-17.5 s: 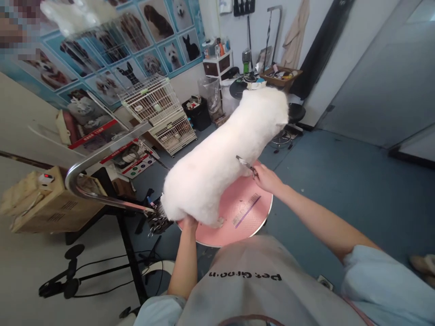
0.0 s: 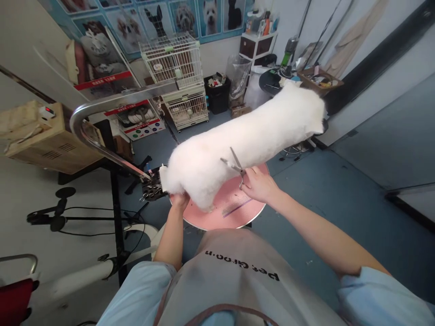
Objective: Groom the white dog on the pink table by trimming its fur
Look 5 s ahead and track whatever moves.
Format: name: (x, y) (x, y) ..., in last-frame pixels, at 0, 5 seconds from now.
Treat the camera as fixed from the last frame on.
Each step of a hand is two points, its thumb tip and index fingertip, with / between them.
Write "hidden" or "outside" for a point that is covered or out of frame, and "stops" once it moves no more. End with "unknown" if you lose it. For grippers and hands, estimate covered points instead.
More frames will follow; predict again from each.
metal grooming scissors: (238, 168) (238, 217)
right hand: (245, 182)/(244, 177) (234, 219)/(236, 222)

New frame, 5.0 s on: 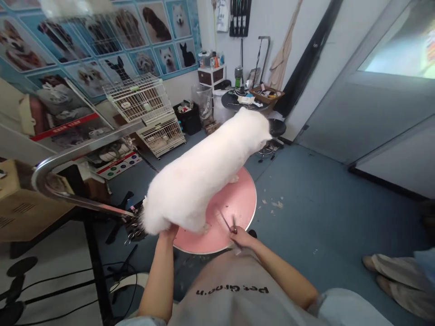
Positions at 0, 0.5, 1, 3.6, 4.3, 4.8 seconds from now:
metal grooming scissors: (234, 227) (251, 165) hidden (220, 144) (217, 141) (222, 133)
metal grooming comb: (226, 222) (238, 161) (265, 167) (203, 142) stops
white fluffy dog: hidden (199, 170) (207, 167) (216, 144) (224, 144) (224, 141)
right hand: (231, 231)/(233, 233) (254, 170)/(250, 171) (272, 179)/(270, 181) (223, 139)/(223, 142) (217, 135)/(218, 138) (225, 128)/(225, 130)

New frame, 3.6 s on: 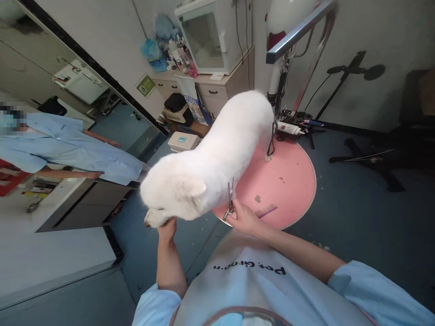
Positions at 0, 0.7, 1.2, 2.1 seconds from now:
white fluffy dog: (219, 156) (212, 162) (210, 163) (208, 166)
right hand: (227, 213)/(227, 207) (234, 209)/(232, 205) (222, 225)/(221, 219) (223, 222)/(222, 214)

